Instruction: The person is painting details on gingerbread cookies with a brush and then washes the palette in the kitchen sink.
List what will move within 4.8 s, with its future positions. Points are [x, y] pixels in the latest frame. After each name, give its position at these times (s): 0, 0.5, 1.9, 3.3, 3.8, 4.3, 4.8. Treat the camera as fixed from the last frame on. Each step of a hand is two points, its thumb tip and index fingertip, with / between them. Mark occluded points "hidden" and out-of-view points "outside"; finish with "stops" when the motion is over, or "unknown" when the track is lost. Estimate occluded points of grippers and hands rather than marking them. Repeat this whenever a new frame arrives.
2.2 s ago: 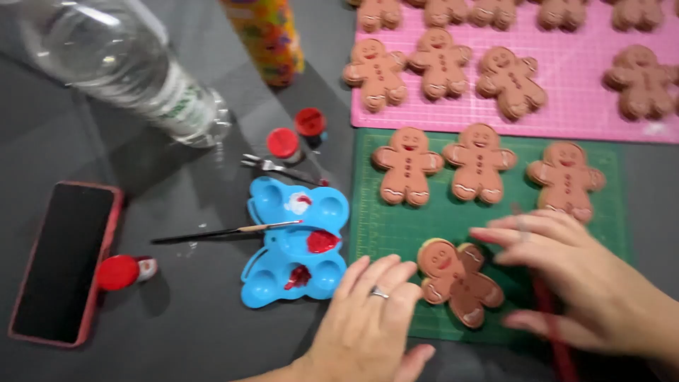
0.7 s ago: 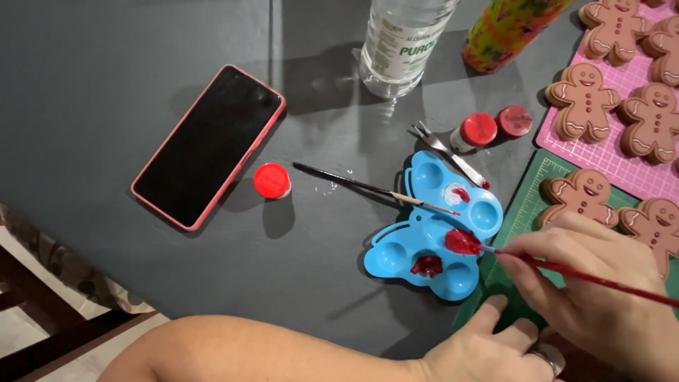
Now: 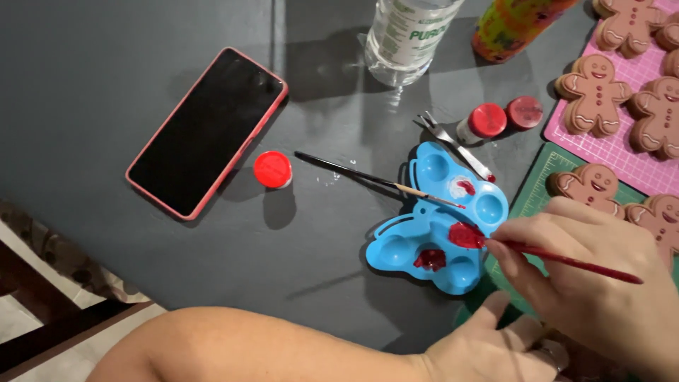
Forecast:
red-handled paintbrush: [562, 260] outside outside outside outside stops
left hand: [536, 377]/[563, 363] [558, 359]/[537, 377] [551, 377]/outside stops
right hand: [498, 240]/[504, 245] outside [656, 351]/[648, 345] [669, 347]/[663, 343] [648, 381]/[643, 368] [645, 374]/[638, 363] [642, 374]/[637, 366]

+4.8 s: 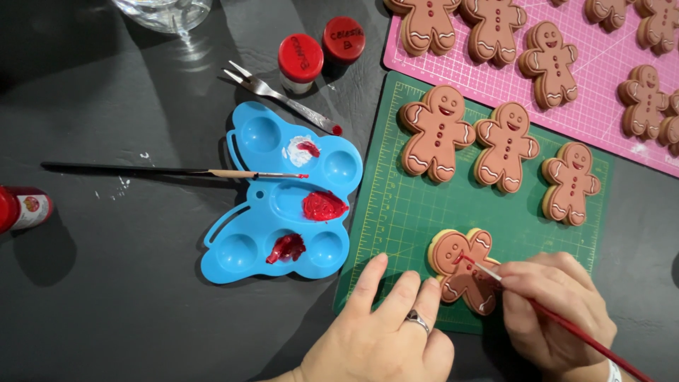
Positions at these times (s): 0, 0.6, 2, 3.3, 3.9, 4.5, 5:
red-handled paintbrush: [558, 318] [551, 326] [581, 327] [591, 333] [589, 333] [587, 333] [671, 301]
right hand: [511, 289]/[507, 282] [504, 296]/[502, 287] [523, 293]/[519, 288] [532, 295]/[531, 297] [530, 294]/[528, 293] [527, 295]/[526, 295] [676, 358]/[664, 302]

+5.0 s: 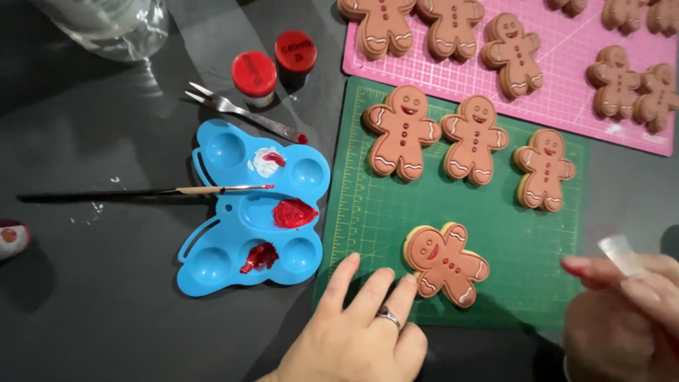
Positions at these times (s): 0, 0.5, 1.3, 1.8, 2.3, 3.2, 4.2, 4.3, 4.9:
red-handled paintbrush: [642, 281] [500, 331] [635, 116] [623, 97] [669, 116] [589, 98] [517, 311] [515, 311] [520, 314]
gingerbread man cookie: [446, 262] [446, 271] [599, 79] [582, 68] [633, 51] [586, 58] stops
gingerbread man cookie: [512, 55] [512, 55] [512, 55] [512, 55] [512, 55] [512, 55] [463, 266] stops
left hand: [405, 324]/[394, 342] [405, 358]/[400, 350] [448, 371]/[421, 369] [427, 328]/[408, 332] [428, 331]/[409, 335] [440, 344]/[413, 345] [402, 351]/[402, 327] [396, 359]/[397, 330] [393, 358]/[399, 332]
right hand: [649, 338]/[636, 283] [450, 317]/[490, 305] [603, 102]/[648, 95] [592, 94]/[638, 77] [664, 63]/outside [534, 99]/[580, 78] [468, 303]/[512, 287] [466, 305]/[513, 287] [469, 305]/[518, 289]

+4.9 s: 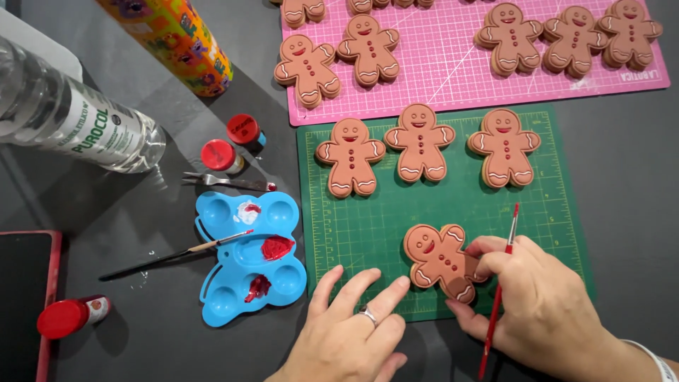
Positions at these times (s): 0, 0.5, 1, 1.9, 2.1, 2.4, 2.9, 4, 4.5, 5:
red-handled paintbrush: [498, 294] [497, 292] [498, 294] [568, 282] [598, 275] [608, 279] [606, 285] [320, 221] [315, 208] [366, 213]
gingerbread man cookie: [442, 261] [443, 260] [443, 260] [421, 278] stops
left hand: [392, 357]/[386, 331] [392, 357]/[388, 329] [392, 357]/[388, 332] outside outside outside outside unknown
right hand: [453, 295]/[486, 270] [454, 293]/[484, 269] [454, 293]/[486, 271] [519, 289]/[538, 283] [566, 251]/[563, 250] [590, 275]/[567, 266] [596, 288]/[564, 281] [285, 248]/[279, 239] [277, 245]/[269, 233] [338, 224]/[330, 217]

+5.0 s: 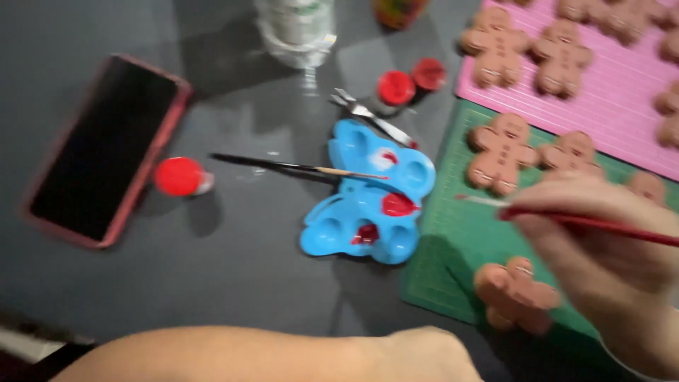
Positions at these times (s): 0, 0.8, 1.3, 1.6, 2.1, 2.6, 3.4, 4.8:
red-handled paintbrush: [578, 221] [624, 364] [609, 354] [610, 356] [609, 361] [608, 356] [605, 361] [610, 349]
left hand: outside [470, 350]/[466, 365] [472, 344]/[465, 366] [468, 340]/[464, 367] [469, 341]/[463, 368] [469, 339]/[464, 367] [472, 336]/[464, 366] [467, 340]/[463, 367]
right hand: [524, 217]/[519, 207] [563, 323]/[561, 322] [557, 319]/[552, 314] [557, 318]/[553, 316] [556, 323]/[554, 320] [554, 317]/[548, 315] [552, 329]/[550, 321] [560, 317]/[558, 314]

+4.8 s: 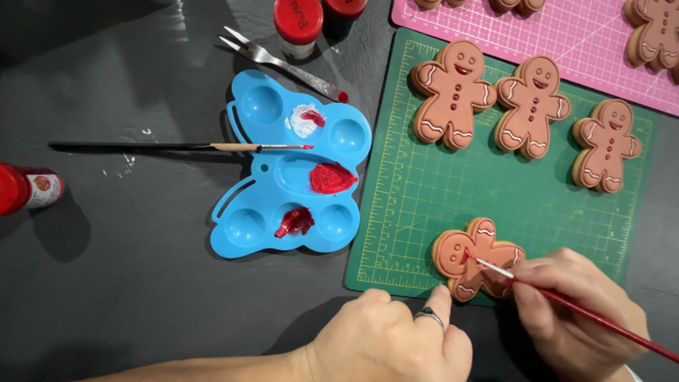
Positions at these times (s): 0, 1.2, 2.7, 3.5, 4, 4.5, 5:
red-handled paintbrush: [575, 308] [586, 313] [628, 340] [602, 319] [599, 318] [603, 313] [599, 311]
gingerbread man cookie: [476, 259] [476, 259] [489, 254] stops
left hand: [424, 319]/[421, 353] [423, 324]/[420, 354] [441, 354]/[428, 336] [449, 352]/[425, 354] [443, 349]/[424, 355] [453, 351]/[424, 358] [436, 349]/[424, 357]
right hand: [522, 278]/[521, 274] [535, 284]/[536, 277] [566, 304]/[566, 298] [546, 282]/[547, 283] [543, 280]/[542, 284] [550, 274]/[553, 275] [546, 272]/[550, 275]

